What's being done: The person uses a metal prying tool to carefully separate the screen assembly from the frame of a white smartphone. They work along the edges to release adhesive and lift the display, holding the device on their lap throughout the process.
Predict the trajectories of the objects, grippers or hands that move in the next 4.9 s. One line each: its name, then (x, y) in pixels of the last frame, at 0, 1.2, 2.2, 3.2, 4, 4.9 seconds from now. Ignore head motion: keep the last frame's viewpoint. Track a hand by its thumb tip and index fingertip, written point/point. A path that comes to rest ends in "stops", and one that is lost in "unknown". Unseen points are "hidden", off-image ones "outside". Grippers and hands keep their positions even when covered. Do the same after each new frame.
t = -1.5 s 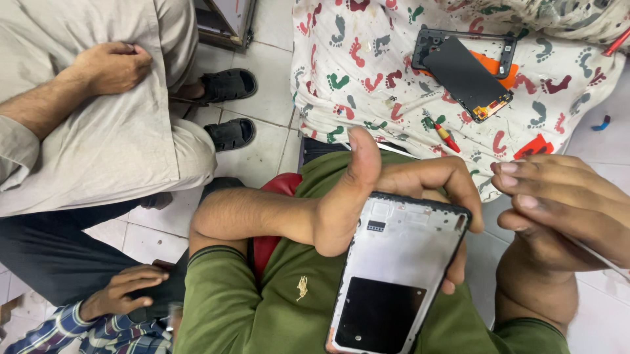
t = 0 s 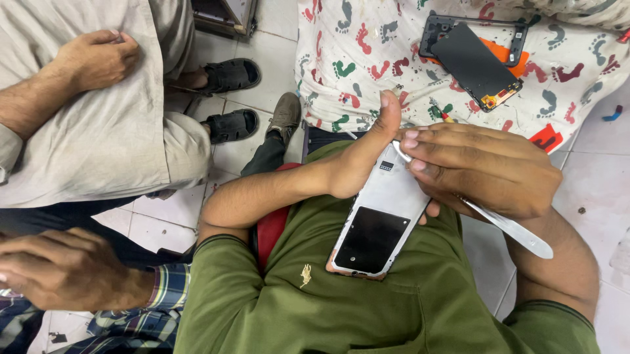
white smartphone frame: (384, 211) (388, 204) (393, 205) (405, 212) (403, 212) (407, 208)
metal prying tool: (482, 211) (491, 204) (501, 213) (547, 219) (508, 258) (520, 239)
left hand: (376, 94)/(448, 173) (397, 141)/(408, 101) (391, 163)/(419, 125) (407, 175)/(440, 136) (409, 180)/(440, 142) (405, 168)/(433, 135)
right hand: (409, 185)/(417, 163) (421, 178)/(436, 167) (427, 173)/(438, 160) (462, 185)/(452, 162) (463, 202)/(454, 182) (448, 176)/(453, 175)

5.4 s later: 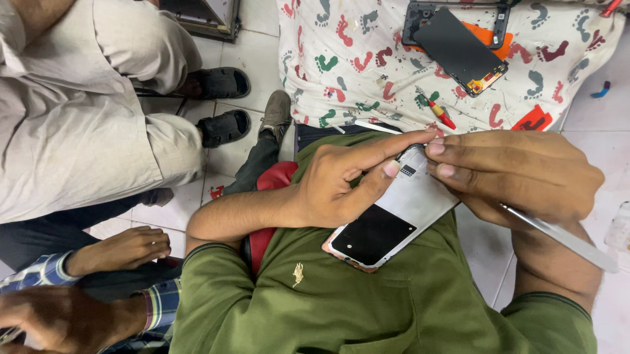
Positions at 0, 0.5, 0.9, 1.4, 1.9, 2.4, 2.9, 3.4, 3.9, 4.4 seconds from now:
white smartphone frame: (394, 207) (390, 204) (391, 208) (391, 207) (385, 207) (386, 204) (390, 202) (393, 208) (404, 174) (415, 127)
metal prying tool: (532, 221) (540, 204) (536, 187) (543, 161) (541, 172) (539, 179) (512, 228) (532, 177) (530, 141) (492, 120)
left hand: (393, 166)/(419, 133) (390, 161)/(423, 123) (390, 167)/(418, 127) (405, 164)/(409, 135) (384, 156)/(372, 142) (369, 150)/(378, 137) (389, 165)/(410, 133) (389, 174)/(414, 127) (291, 60)/(301, 102) (383, 165)/(363, 144)
right hand: (434, 175)/(443, 174) (440, 168)/(455, 157) (438, 166)/(455, 163) (458, 161)/(472, 155) (443, 164)/(457, 164) (444, 162)/(458, 161) (427, 171)/(444, 164) (436, 155)/(446, 149) (450, 127)/(461, 126) (449, 106)/(455, 99)

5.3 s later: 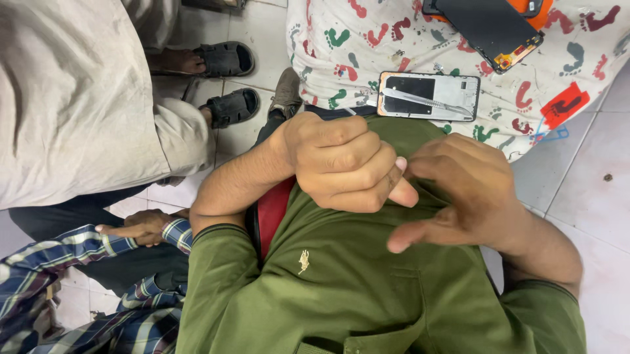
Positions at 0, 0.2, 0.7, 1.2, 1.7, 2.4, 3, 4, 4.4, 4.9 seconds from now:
white smartphone frame: (428, 96) (428, 96) (428, 96) (428, 96) (428, 96) (430, 93) (436, 71) (378, 79) (383, 109) (444, 144)
metal prying tool: (428, 102) (428, 102) (428, 102) (428, 102) (428, 102) (428, 102) (430, 77) (423, 82) (511, 100) (571, 86)
left hand: (407, 177)/(380, 159) (398, 173)/(369, 167) (371, 159)/(367, 162) (364, 155)/(373, 156) (305, 15)/(289, 43) (342, 29)/outside (329, 62)/(379, 16) (335, 70)/(380, 48) (371, 175)/(343, 89) (399, 106)/(400, 34)
right hand: (386, 236)/(411, 170) (373, 201)/(408, 181) (379, 200)/(424, 197) (383, 199)/(422, 203) (487, 64)/(471, 90) (418, 124)/(434, 61) (416, 115)/(445, 62) (447, 107)/(473, 83) (481, 117)/(468, 117) (496, 104)/(486, 105)

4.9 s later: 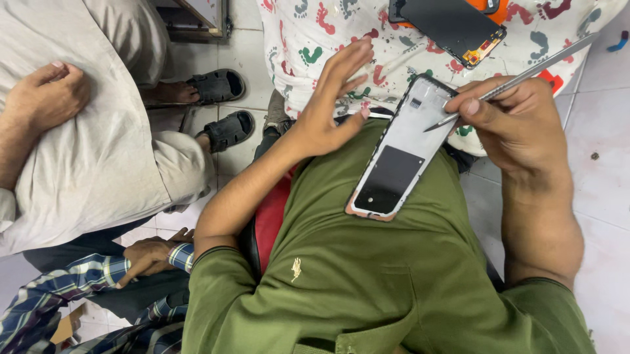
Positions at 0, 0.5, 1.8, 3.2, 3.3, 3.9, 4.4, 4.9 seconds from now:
white smartphone frame: (404, 148) (390, 161) (394, 173) (388, 173) (388, 173) (382, 168) (379, 164) (381, 162)
metal prying tool: (512, 84) (528, 143) (493, 115) (478, 128) (479, 129) (470, 133) (472, 148) (455, 193)
left hand: (373, 115)/(365, 49) (355, 85)/(425, 105) (379, 112)/(439, 137) (380, 110)/(438, 148) (380, 109)/(437, 151) (377, 108)/(418, 142) (374, 101)/(422, 133) (378, 98)/(416, 118)
right hand: (464, 104)/(456, 105) (437, 133)/(445, 111) (441, 117)/(435, 107) (429, 145)/(432, 125) (428, 148)/(425, 123) (413, 156)/(410, 142) (415, 148)/(417, 140) (403, 157)/(398, 152)

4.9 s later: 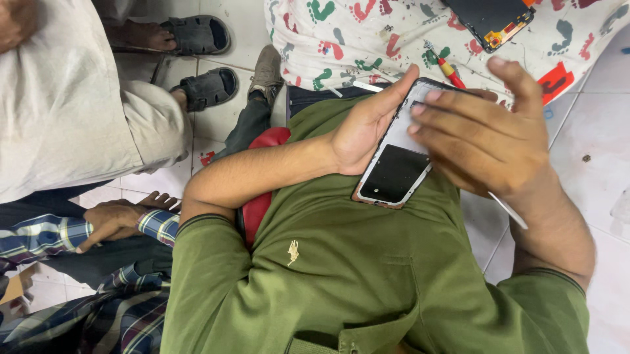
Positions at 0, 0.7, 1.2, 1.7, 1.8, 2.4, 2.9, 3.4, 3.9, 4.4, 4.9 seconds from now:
white smartphone frame: (408, 144) (404, 145) (409, 143) (413, 138) (408, 144) (407, 131) (408, 127) (409, 124) (407, 127) (411, 117) (404, 123)
metal prying tool: (482, 185) (488, 190) (498, 176) (513, 162) (495, 170) (484, 165) (472, 184) (447, 228) (457, 186) (455, 203) (444, 210)
left hand: (403, 70)/(445, 97) (413, 66)/(438, 107) (410, 71)/(441, 110) (409, 72)/(449, 109) (411, 72)/(447, 111) (414, 52)/(456, 80) (409, 56)/(465, 73) (406, 47)/(463, 64) (404, 51)/(459, 67) (404, 48)/(461, 61) (398, 47)/(452, 66)
right hand: (427, 140)/(423, 134) (427, 162)/(405, 150) (416, 156)/(413, 126) (439, 147)/(434, 130) (428, 152)/(426, 129) (427, 144)/(417, 132) (413, 163)/(402, 159) (401, 198)/(386, 192) (401, 165)/(390, 157) (395, 186)/(382, 183) (389, 189)/(382, 186)

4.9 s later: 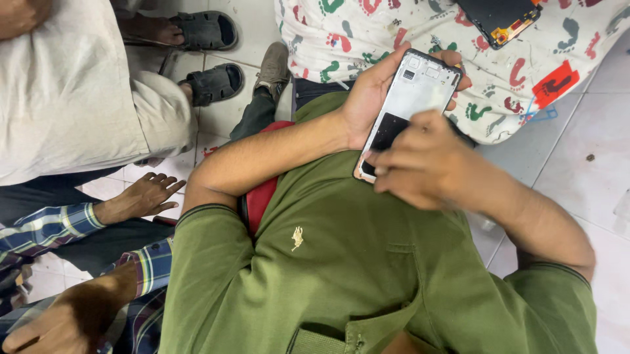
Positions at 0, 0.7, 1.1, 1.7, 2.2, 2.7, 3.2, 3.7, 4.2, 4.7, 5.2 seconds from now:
white smartphone frame: (408, 118) (410, 120) (412, 124) (414, 131) (410, 149) (414, 155) (414, 114) (439, 165) (414, 78) (462, 107) outside
metal prying tool: (448, 205) (499, 146) (526, 128) (515, 164) (552, 149) (551, 117) (600, 121) (548, 205) (509, 175) outside (475, 164)
left hand: (405, 41)/(459, 61) (418, 45)/(445, 84) (417, 41)/(463, 88) (403, 57)/(464, 86) (409, 74)/(463, 133) (425, 78)/(473, 137) (363, 16)/(473, 47) (363, 44)/(517, 108) outside (416, 22)/(522, 100) outside
right hand: (393, 184)/(386, 180) (434, 136)/(430, 130) (446, 107)/(447, 98) (436, 144)/(460, 120) (451, 127)/(469, 105) (461, 127)/(451, 109) (566, 119)/(537, 72) (511, 146)/(481, 123) (435, 148)/(435, 138) (531, 90)/(524, 74) (436, 123)/(424, 69)

